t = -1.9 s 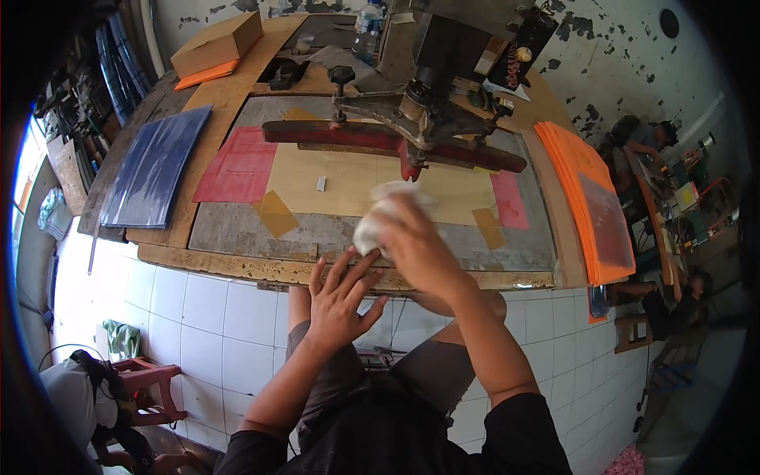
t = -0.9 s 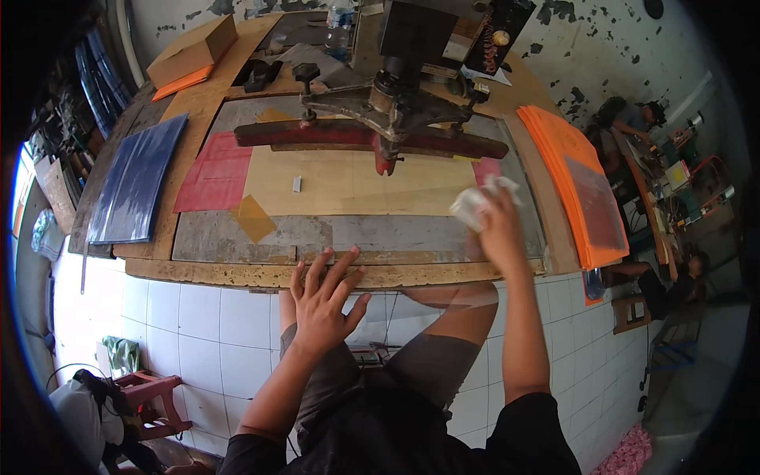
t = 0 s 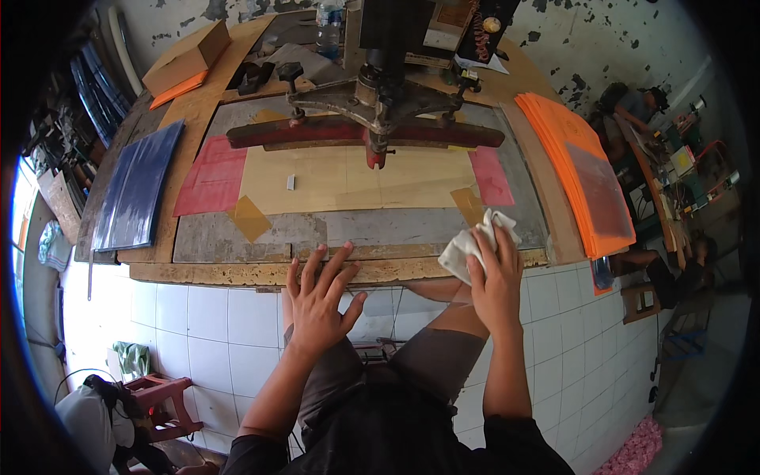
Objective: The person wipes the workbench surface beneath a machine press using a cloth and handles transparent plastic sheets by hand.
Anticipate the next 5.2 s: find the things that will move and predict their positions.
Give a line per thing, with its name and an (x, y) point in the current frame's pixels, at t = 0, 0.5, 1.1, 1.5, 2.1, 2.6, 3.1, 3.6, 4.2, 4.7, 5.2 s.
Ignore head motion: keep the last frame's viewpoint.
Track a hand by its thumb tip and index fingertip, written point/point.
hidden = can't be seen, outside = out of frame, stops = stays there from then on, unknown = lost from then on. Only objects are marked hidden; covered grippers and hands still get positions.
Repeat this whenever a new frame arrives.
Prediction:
white cloth: (475, 243) (466, 203) (434, 204) (473, 228) (459, 264) (425, 264) (431, 251) (433, 197) (452, 182) (553, 221) (555, 228)
transparent plastic sheet: (401, 245) (404, 225) (405, 222) (399, 225) (397, 227) (397, 226) (397, 226) (401, 227) (408, 226) (409, 226) (404, 232)
left hand: (360, 293)/(354, 268) (367, 264)/(361, 230) (366, 272)/(352, 200) (367, 263)/(364, 219) (365, 263)/(366, 223) unknown
right hand: (462, 266)/(466, 237) (454, 217)/(458, 192) (413, 228)/(410, 204) (471, 248)/(469, 224) (459, 291)/(448, 274) (437, 279)/(427, 258) (439, 268)/(431, 242) (433, 218)/(427, 196) (441, 204)/(442, 179) (547, 228)/(550, 210) (464, 297)/(466, 278)

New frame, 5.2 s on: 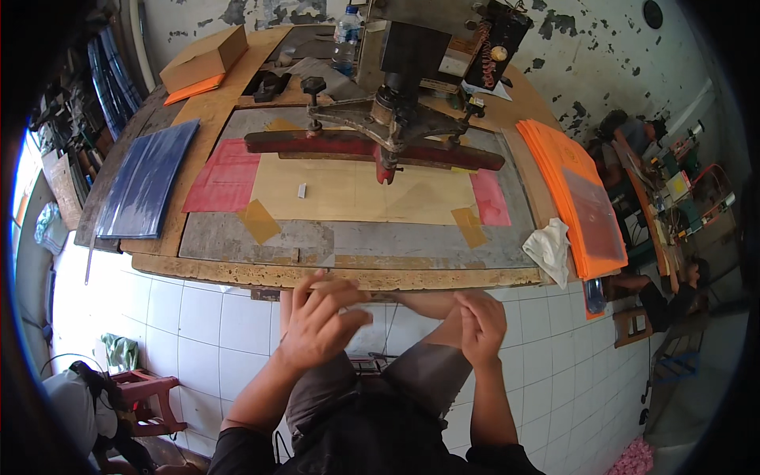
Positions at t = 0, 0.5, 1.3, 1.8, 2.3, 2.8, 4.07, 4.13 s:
transparent plastic sheet: (407, 246) (396, 238) (370, 235) stops
left hand: (360, 321)/(364, 316) (356, 294)/(349, 259) (320, 226)/(314, 205) (324, 230)/(309, 200) (326, 231)/(307, 196) (327, 239)/(315, 204) (326, 232)/(315, 200) (324, 232)/(314, 201)
right hand: (460, 311)/(463, 292) (459, 276)/(474, 250) (454, 233)/(456, 215) (451, 241)/(450, 221) (450, 241)/(450, 215) stops

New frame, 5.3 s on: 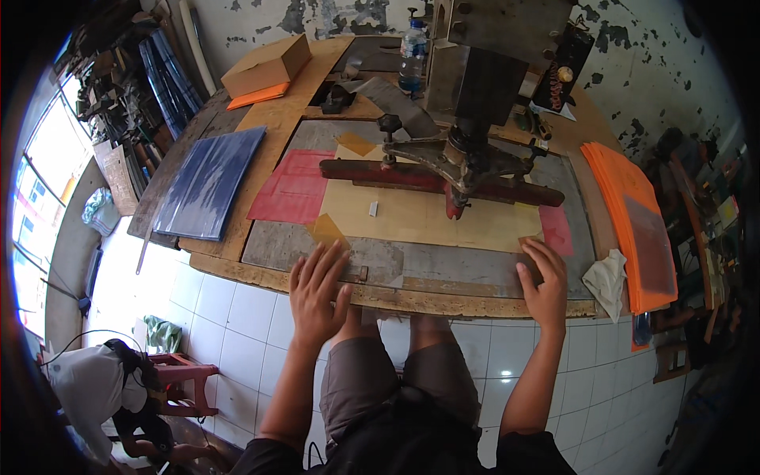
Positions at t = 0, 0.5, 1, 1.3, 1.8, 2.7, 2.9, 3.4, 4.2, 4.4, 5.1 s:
left hand: (350, 287)/(350, 260) (343, 307)/(322, 291) (473, 412)/(445, 414) (541, 450)/(514, 445) (544, 462)/(508, 453) (548, 457)/(508, 442) (546, 459)/(505, 442) (541, 454)/(498, 438) (344, 232)/(335, 239) (344, 236)/(337, 236) (371, 180)/(375, 167)
right hand: (521, 265)/(526, 248) (532, 259)/(534, 252) (532, 257)/(533, 251) (534, 257)/(536, 251) (558, 261)/(559, 284) (558, 261)/(560, 286) (559, 262)/(560, 286) (560, 262)/(560, 285) (550, 258)/(556, 281) (529, 244)/(537, 246) (511, 199)/(510, 189)

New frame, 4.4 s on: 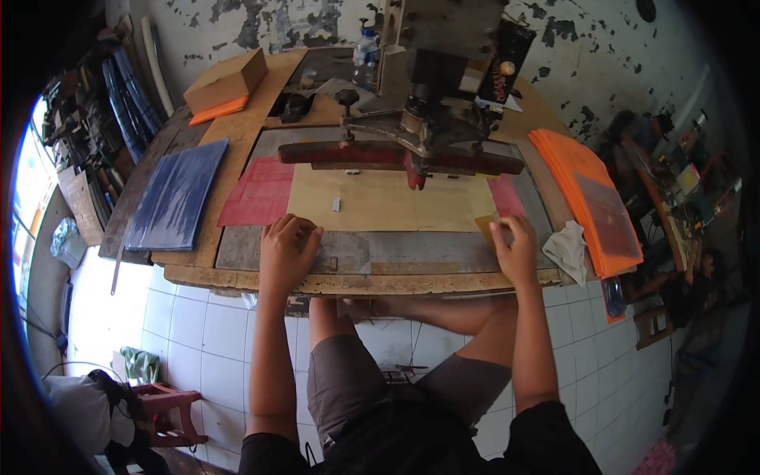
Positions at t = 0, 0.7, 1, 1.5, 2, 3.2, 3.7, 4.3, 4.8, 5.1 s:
left hand: (317, 231)/(311, 233) (337, 181)/(340, 170) (340, 185)/(340, 173) (345, 196)/(348, 184) (365, 210)/(366, 193) (395, 230)/(392, 196) (390, 228)/(389, 196) (375, 207)/(362, 193) (374, 212)/(366, 205) (385, 228)/(379, 216)
right hand: (491, 225)/(499, 227) (470, 188)/(469, 180) (468, 188)/(470, 182) (471, 201)/(470, 194) (453, 210)/(446, 195) (429, 221)/(425, 195) (431, 217)/(428, 196) (466, 199)/(465, 196) (468, 203)/(472, 204) (457, 213)/(459, 211)

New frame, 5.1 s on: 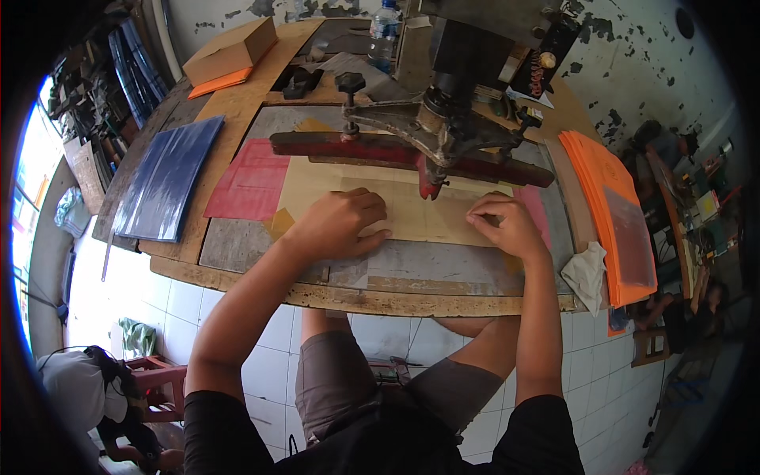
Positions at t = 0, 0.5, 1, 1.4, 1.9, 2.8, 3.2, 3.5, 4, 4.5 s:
left hand: (384, 233)/(379, 218) (384, 230)/(383, 204) (384, 229)/(384, 202) (383, 230)/(384, 203) (383, 228)/(384, 202) (382, 227)/(382, 203) (381, 224)/(379, 202) (362, 232)/(361, 212) (310, 307)/(286, 286) (311, 301)/(287, 290)

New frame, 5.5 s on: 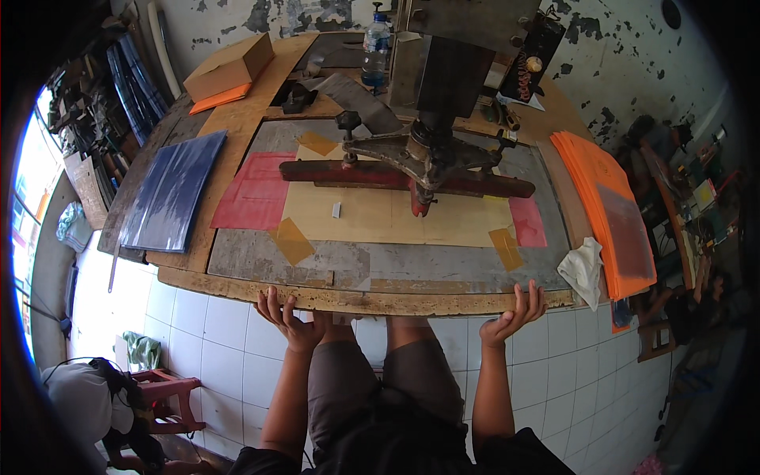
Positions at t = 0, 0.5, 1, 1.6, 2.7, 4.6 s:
white cloth: (582, 270) (582, 270) (582, 270) (582, 270) (582, 270) (454, 256)
transparent plastic sheet: (408, 258) (408, 258) (408, 258) (408, 258) (406, 286) (445, 286)
left hand: (315, 303)/(289, 296) (311, 302)/(290, 296) (316, 303)/(289, 295) (317, 302)/(290, 295) (313, 303)/(295, 287) (439, 349)/(447, 314)
right hand: (511, 314)/(516, 285) (511, 314)/(516, 284) (511, 314)/(516, 285) (510, 314)/(515, 286) (461, 314)/(451, 303) (452, 283)/(447, 252)

